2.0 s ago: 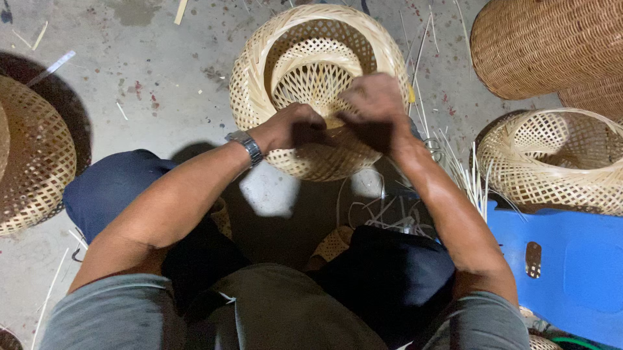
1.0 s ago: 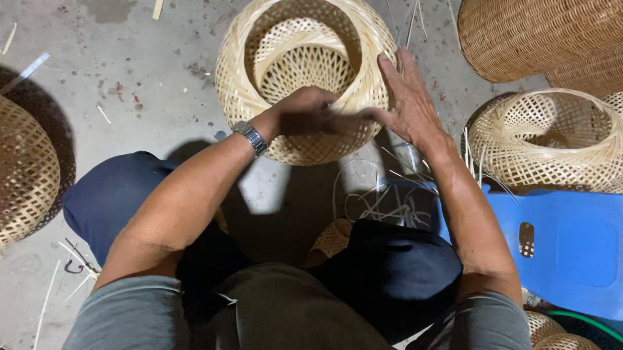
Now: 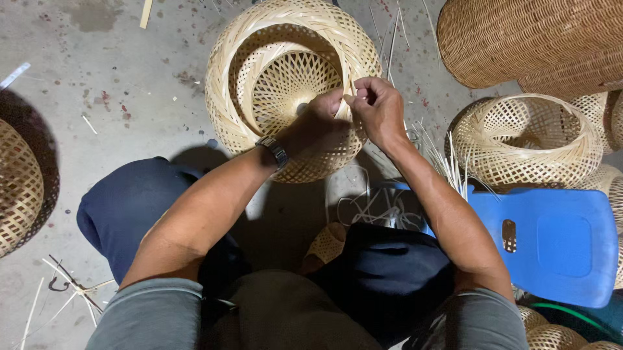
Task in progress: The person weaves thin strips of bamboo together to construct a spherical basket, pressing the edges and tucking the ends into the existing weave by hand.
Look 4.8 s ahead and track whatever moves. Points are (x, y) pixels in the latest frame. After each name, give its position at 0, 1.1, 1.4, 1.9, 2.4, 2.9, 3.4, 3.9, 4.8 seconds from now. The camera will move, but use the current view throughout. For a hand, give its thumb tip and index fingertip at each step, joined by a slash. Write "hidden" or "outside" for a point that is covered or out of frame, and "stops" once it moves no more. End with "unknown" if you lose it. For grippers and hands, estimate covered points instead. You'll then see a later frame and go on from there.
round woven bamboo basket: (294, 89) (292, 90) (290, 89) (289, 89) (290, 89) (288, 87) (296, 84) (312, 84) (315, 80)
left hand: (354, 124)/(362, 95) (354, 116)/(360, 88) (357, 115)/(363, 91) (356, 111)/(360, 85) (355, 112)/(359, 87) (352, 122)/(359, 95) (341, 131)/(337, 117) (335, 117)/(339, 130) (324, 124)/(333, 124)
right hand: (351, 97)/(357, 87) (354, 102)/(348, 76) (349, 107)/(347, 85) (350, 107)/(350, 79) (351, 105)/(347, 78) (342, 111)/(344, 89) (362, 99)/(390, 61) (348, 131)/(343, 118) (348, 127)/(341, 117)

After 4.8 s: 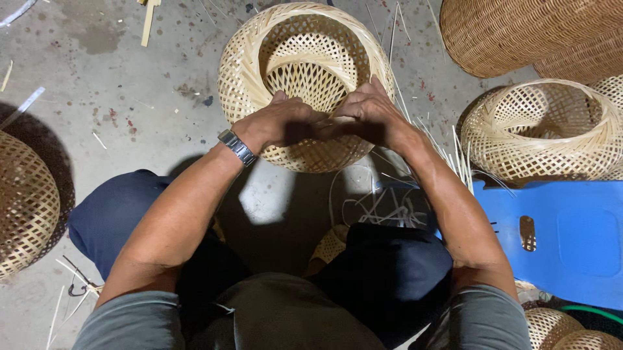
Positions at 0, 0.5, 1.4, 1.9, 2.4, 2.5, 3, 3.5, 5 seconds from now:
round woven bamboo basket: (306, 87) (312, 95) (333, 51) (359, 48) (354, 49) (354, 52) (352, 49) (346, 51) (340, 83)
left hand: (318, 129)/(328, 128) (296, 138)/(320, 128) (247, 41)/(246, 21) (255, 44)/outside (241, 41)/outside (244, 44)/outside (246, 44)/outside (248, 50)/outside outside/(212, 20)
right hand: (342, 130)/(335, 121) (373, 72)/(406, 51) (452, 45)/(453, 37) (474, 25)/outside (501, 20)/outside (502, 19)/outside (417, 72)/outside (413, 35)/outside (426, 48)/outside

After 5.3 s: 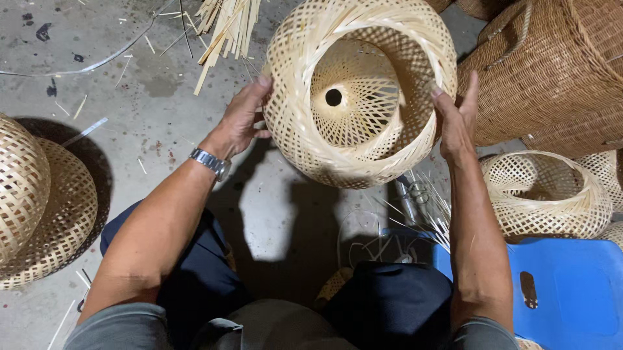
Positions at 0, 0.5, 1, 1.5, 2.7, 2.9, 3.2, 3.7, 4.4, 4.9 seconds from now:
round woven bamboo basket: (359, 89) (354, 93) (344, 87) (350, 73) (336, 52) (328, 57) (328, 78) (293, 111) (292, 128) (291, 132)
left hand: (263, 80)/(272, 81) (278, 85)/(261, 65) (256, 64)/(256, 48) (282, 78)/(237, 47) (245, 73)/(225, 18) (236, 67)/(224, 17) (234, 71)/(242, 37) (331, 135)/(334, 105) (335, 152)/(341, 132) (341, 153)/(342, 139)
right hand: (431, 91)/(478, 71) (428, 91)/(468, 76) (421, 97)/(468, 54) (412, 98)/(477, 63) (441, 82)/(459, 59) (462, 88)/(517, 34) (429, 105)/(456, 59) (344, 127)/(375, 107) (329, 141)/(344, 136) (333, 139)/(344, 138)

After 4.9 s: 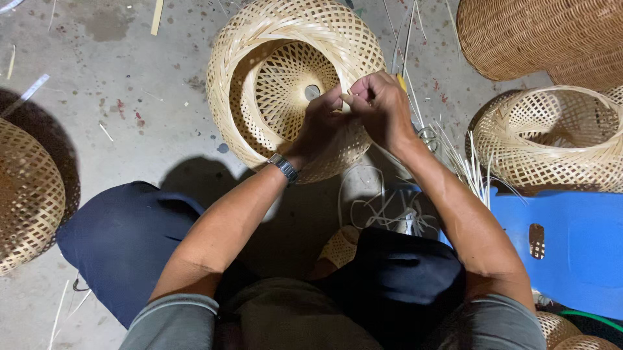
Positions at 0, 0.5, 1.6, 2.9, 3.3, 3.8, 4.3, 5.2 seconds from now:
left hand: (356, 114)/(358, 96) (358, 106)/(358, 83) (356, 106)/(357, 98) (336, 101)/(347, 73) (333, 98)/(343, 66) (329, 92)/(347, 66) (347, 107)/(347, 61) (362, 113)/(350, 70)
right hand: (347, 98)/(361, 95) (349, 101)/(347, 91) (350, 119)/(345, 92) (344, 106)/(338, 92) (352, 110)/(337, 90) (350, 118)/(338, 90) (357, 111)/(348, 89) (356, 100)/(359, 82)

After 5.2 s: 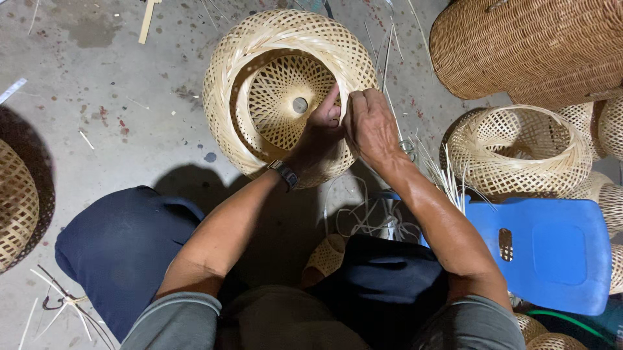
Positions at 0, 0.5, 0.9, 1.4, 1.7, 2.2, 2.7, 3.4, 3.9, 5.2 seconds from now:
round woven bamboo basket: (290, 97) (292, 95) (289, 94) (290, 94) (290, 95) (292, 96) (290, 90) (290, 89) (285, 91) (331, 115)
left hand: (354, 123)/(341, 82) (349, 126)/(336, 83) (348, 122)/(338, 82) (347, 122)/(333, 83) (347, 124)/(334, 82) (349, 122)/(338, 82) (346, 128)/(334, 81) (339, 123)/(336, 77) (338, 118)/(335, 85) (334, 172)/(349, 172)
right hand: (348, 111)/(352, 94) (347, 109)/(356, 95) (348, 105)/(360, 100) (349, 114)/(347, 99) (350, 118)/(349, 109) (351, 127)/(345, 105) (348, 118)/(339, 98) (344, 125)/(340, 102) (345, 124)/(337, 107) (376, 102)/(383, 68)

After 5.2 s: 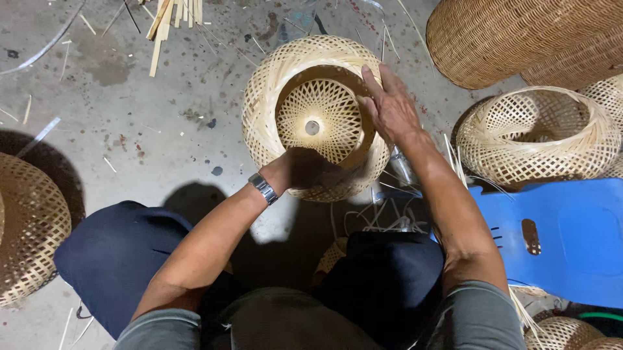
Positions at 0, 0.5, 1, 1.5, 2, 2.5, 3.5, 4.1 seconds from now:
round woven bamboo basket: (318, 118) (335, 105) (330, 103) (329, 86) (349, 69) (358, 51) (361, 87) (323, 124)
left hand: (328, 172)/(343, 171) (275, 113)/(251, 107) (267, 82)/(270, 85) (248, 52)/(275, 70) (286, 90)/(253, 5) (257, 31)/(269, 38) (346, 189)/(373, 152) (334, 108)/(340, 60)
right hand: (361, 100)/(364, 67) (395, 93)/(401, 68) (405, 64)/(415, 65) (413, 71)/(382, 80) (444, 69)/(407, 74) (478, 56)/(436, 40) outside outside

